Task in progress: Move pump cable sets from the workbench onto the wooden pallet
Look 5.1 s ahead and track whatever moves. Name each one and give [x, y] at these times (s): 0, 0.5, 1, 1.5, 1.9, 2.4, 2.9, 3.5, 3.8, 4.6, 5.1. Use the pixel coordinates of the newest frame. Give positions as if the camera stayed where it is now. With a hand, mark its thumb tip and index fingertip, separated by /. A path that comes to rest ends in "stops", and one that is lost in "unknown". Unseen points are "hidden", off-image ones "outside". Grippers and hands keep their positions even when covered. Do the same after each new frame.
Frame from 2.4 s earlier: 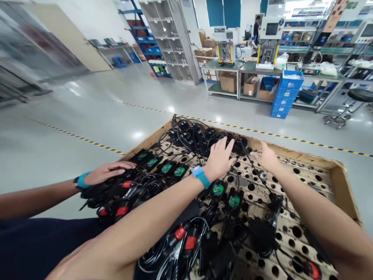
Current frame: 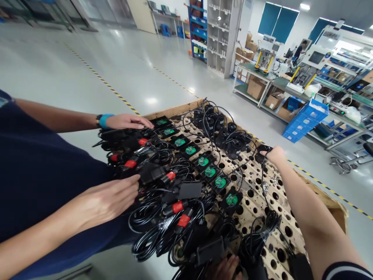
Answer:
black pump cable set with adapter: [263, 227] [265, 227] [259, 220] [260, 211] [259, 214] [257, 225] [258, 248] [279, 269] outside [259, 247] outside
right hand: [260, 152]/[271, 150] [268, 163]/[273, 159] [263, 146]/[267, 156] [261, 157]/[262, 147] [258, 153]/[264, 153] [252, 152]/[261, 146] [282, 253]/[293, 243] [307, 231]/[309, 227] [305, 218]/[302, 217] [252, 221]/[257, 226] [281, 257]/[280, 261]

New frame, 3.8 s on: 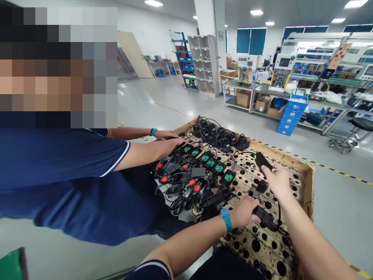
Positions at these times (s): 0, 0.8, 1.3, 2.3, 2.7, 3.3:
black pump cable set with adapter: [262, 204] [247, 201] [263, 221] [266, 228] [263, 231] [270, 219]
left hand: [264, 225]/[259, 211] [227, 185]/[226, 181] [241, 185]/[239, 172] [238, 188]/[243, 178] [238, 188]/[242, 180] [267, 245]/[260, 225]
right hand: [263, 167]/[266, 170] [246, 192]/[253, 197] [267, 207]/[268, 211] [266, 214]/[268, 218] [263, 216]/[265, 220] [269, 216]/[277, 217]

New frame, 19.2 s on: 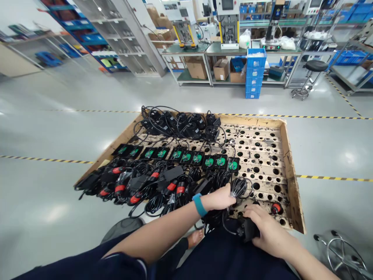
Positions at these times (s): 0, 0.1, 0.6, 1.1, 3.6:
black pump cable set with adapter: [242, 204] [239, 207] [242, 200] [244, 186] [243, 183]
left hand: [235, 202]/[236, 191] [231, 207]/[236, 188] [238, 180]/[242, 191] [243, 182]/[243, 180] [247, 213]/[249, 188]
right hand: [260, 239]/[242, 221] [255, 238]/[240, 218] [256, 220]/[251, 204] [261, 198]/[252, 194] [260, 205]/[255, 203]

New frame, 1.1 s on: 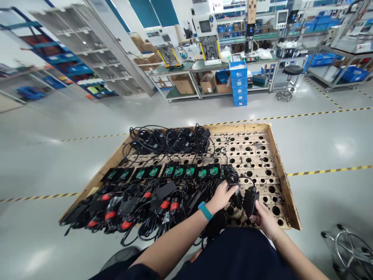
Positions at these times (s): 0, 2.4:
left hand: [237, 187]/[237, 185] [246, 219]/[245, 192]
right hand: [256, 201]/[249, 199] [259, 209]/[254, 207]

